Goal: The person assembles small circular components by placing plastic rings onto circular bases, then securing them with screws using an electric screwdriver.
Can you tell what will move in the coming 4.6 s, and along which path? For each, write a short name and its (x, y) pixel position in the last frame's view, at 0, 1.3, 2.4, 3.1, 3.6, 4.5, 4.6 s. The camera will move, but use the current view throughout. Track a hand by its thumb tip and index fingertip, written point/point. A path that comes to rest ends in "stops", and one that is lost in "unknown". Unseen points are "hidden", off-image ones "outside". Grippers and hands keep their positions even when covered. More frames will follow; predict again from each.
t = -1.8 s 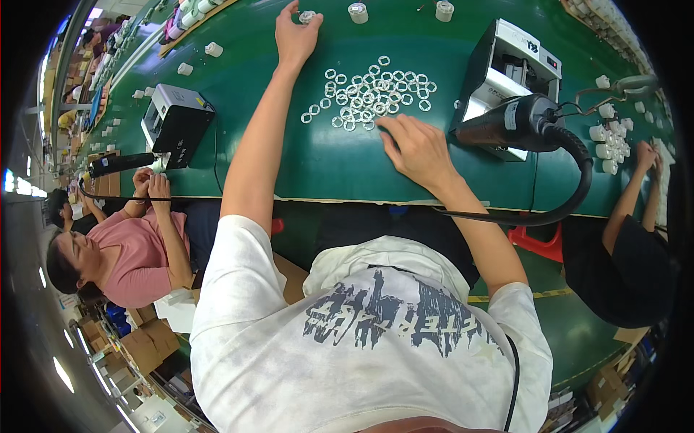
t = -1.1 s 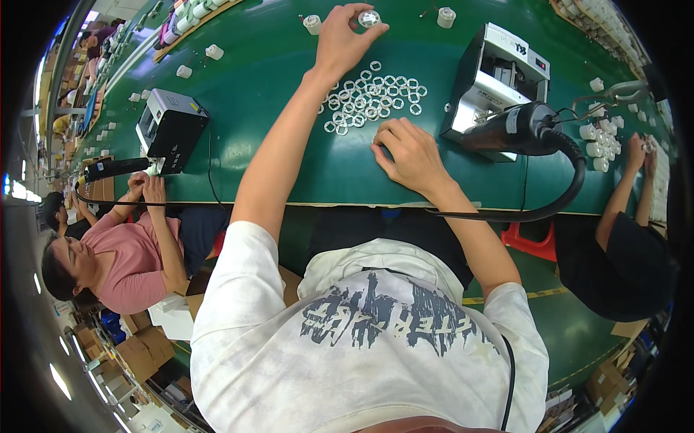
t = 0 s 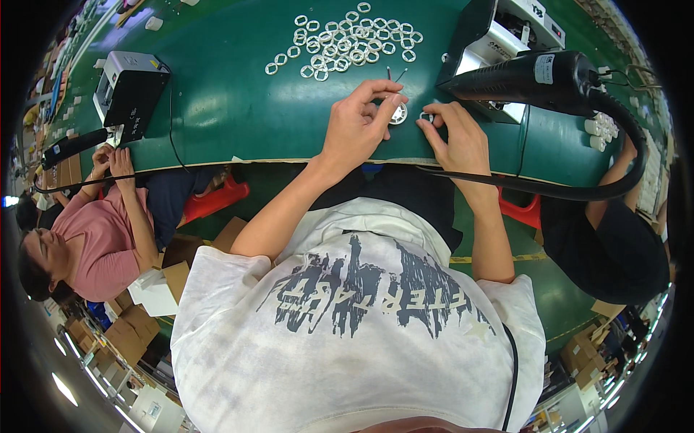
white round base with wires: (397, 113) (418, 109) (409, 106) (400, 108) stops
white plastic ring: (426, 117) hidden hidden (399, 107) stops
left hand: (399, 106)/(396, 88) (419, 120)/(406, 101) (411, 117)/(405, 93) (404, 115)/(398, 100) (398, 121)/(392, 95) (397, 118)/(387, 104) (398, 118)/(387, 105)
right hand: (419, 126)/(430, 109) (437, 111)/(435, 94) (414, 121)/(420, 91) (397, 123)/(406, 95) stops

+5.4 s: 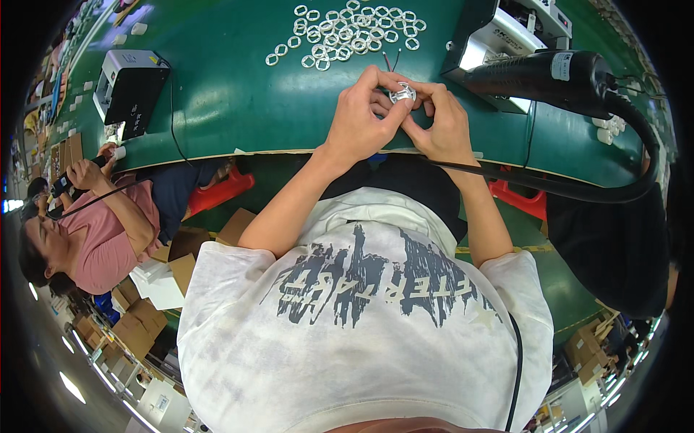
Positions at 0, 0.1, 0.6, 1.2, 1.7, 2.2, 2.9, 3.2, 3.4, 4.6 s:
white round base with wires: (402, 95) (404, 93) (409, 94) (424, 92) (414, 89) (427, 88) (430, 85) (424, 87) stops
black electric screwdriver: (540, 79) (540, 79) (540, 79) (540, 79) (540, 79) (550, 97) (575, 101) (603, 124) (599, 101) (515, 59)
left hand: (407, 101)/(394, 91) (407, 100)/(395, 89) (411, 100)/(401, 90) (422, 100)/(417, 86) (422, 97)/(415, 84) (432, 96)/(427, 82) (434, 98)/(429, 82) (429, 98)/(421, 86) stops
right hand: (401, 111)/(409, 83) (401, 108)/(411, 83) (404, 107)/(416, 83) (424, 104)/(435, 80) (528, 99)/(567, 99) (540, 91)/(555, 52) (526, 70)/(552, 52) (577, 70)/(599, 65) (568, 60)/(587, 55) (454, 48)/(477, 39)

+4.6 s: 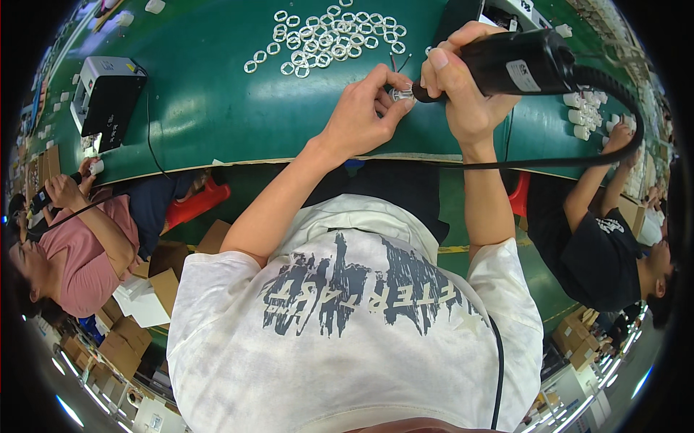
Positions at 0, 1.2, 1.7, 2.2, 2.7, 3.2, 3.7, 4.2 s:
black electric screwdriver: (499, 67) (496, 76) (489, 78) (586, 134) (516, 100) (496, 81) (480, 68) (532, 117)
left hand: (409, 106)/(400, 91) (415, 111)/(405, 88) (414, 111)/(404, 87) (412, 113)/(401, 92) (414, 111)/(405, 85) (416, 114)/(405, 87) (416, 111)/(404, 82) (424, 115)/(412, 85)
right hand: (438, 56)/(461, 47) (451, 57)/(472, 44) (428, 71)/(449, 57) (557, 89)/(586, 90) (472, 72)/(498, 57) (462, 65)/(484, 52) (420, 65)/(444, 45) (512, 97)/(545, 72)

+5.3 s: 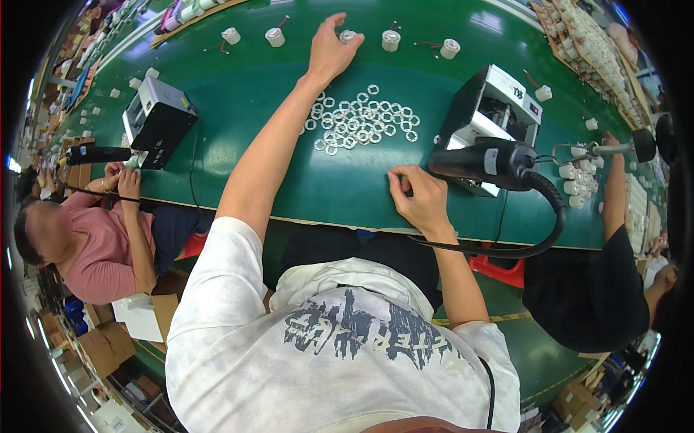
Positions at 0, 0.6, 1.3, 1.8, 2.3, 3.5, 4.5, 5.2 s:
white round base with wires: (390, 40) (385, 54) (379, 183) (388, 183) (382, 182) (379, 180) (396, 182) (409, 181)
white plastic ring: (375, 137) (375, 137) (401, 172) (402, 176) (407, 179) (386, 177) hidden hidden
black electric screwdriver: (483, 161) (483, 161) (483, 161) (483, 161) (483, 161) (483, 161) (528, 206) (482, 182)
left hand: (362, 35)/(345, 16) (392, 60)/(384, 39) (376, 193)/(380, 166) (387, 177)/(385, 158) (393, 195)/(386, 158) (390, 188)/(386, 170) (400, 184)/(396, 174) (415, 186)/(414, 175)
right hand: (392, 175)/(396, 174) (382, 162)/(381, 141) (405, 185)/(412, 170) (399, 189)/(413, 173) (405, 188)/(414, 174) (400, 195)/(401, 174) (519, 166)/(540, 158) (456, 152)/(479, 137)

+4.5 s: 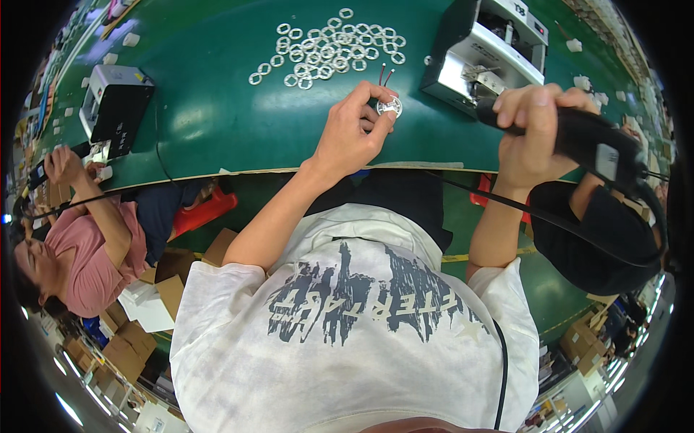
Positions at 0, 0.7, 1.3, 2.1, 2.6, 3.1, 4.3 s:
white round base with wires: (389, 107) (408, 109) stops
black electric screwdriver: (569, 132) (518, 97) (493, 78) (532, 109) (497, 98) (583, 147) (490, 85)
left hand: (393, 114)/(387, 103) (410, 116)/(407, 102) (412, 117)/(406, 102) (416, 125)/(410, 101) stops
right hand: (539, 87)/(563, 80) (461, 67)/(489, 48) (430, 67)/(450, 51) (486, 80)/(509, 63) (437, 78)/(461, 69) (540, 95)/(569, 92) (425, 73)/(448, 56)

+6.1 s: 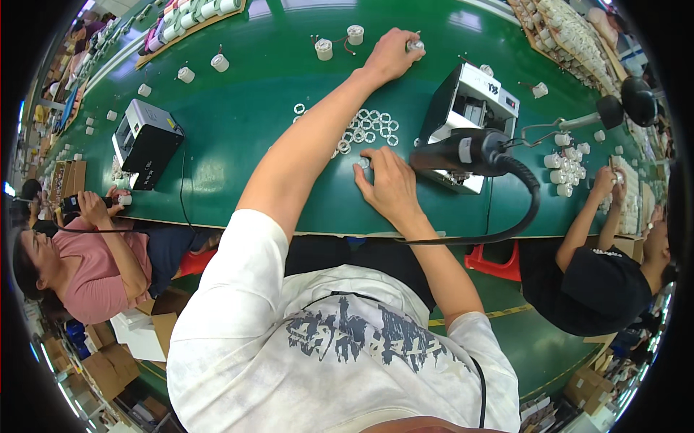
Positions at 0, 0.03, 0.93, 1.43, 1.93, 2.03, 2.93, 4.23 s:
white round base with wires: (414, 47) (415, 47) (369, 185) (374, 185) (372, 185) (373, 184) (375, 184) (400, 178)
white plastic ring: (363, 162) (364, 162) (389, 180) (397, 178) (371, 183) (372, 181) (375, 183) (400, 177)
black electric screwdriver: (461, 153) (461, 153) (461, 153) (461, 153) (461, 153) (461, 153) (461, 153) (513, 174)
left hand: (423, 55)/(415, 39) (423, 55)/(415, 39) (379, 190)/(379, 180) (379, 196)/(376, 163) (376, 194)/(372, 157) (377, 194)/(370, 156) (378, 197)/(374, 178) (402, 186)/(395, 176)
right hand: (359, 168)/(367, 159) (360, 168)/(368, 159) (390, 192)/(397, 174) (393, 191)/(398, 174) (372, 195)/(372, 176) (374, 193)/(374, 176) (394, 199)/(389, 177) (449, 151)/(472, 138)

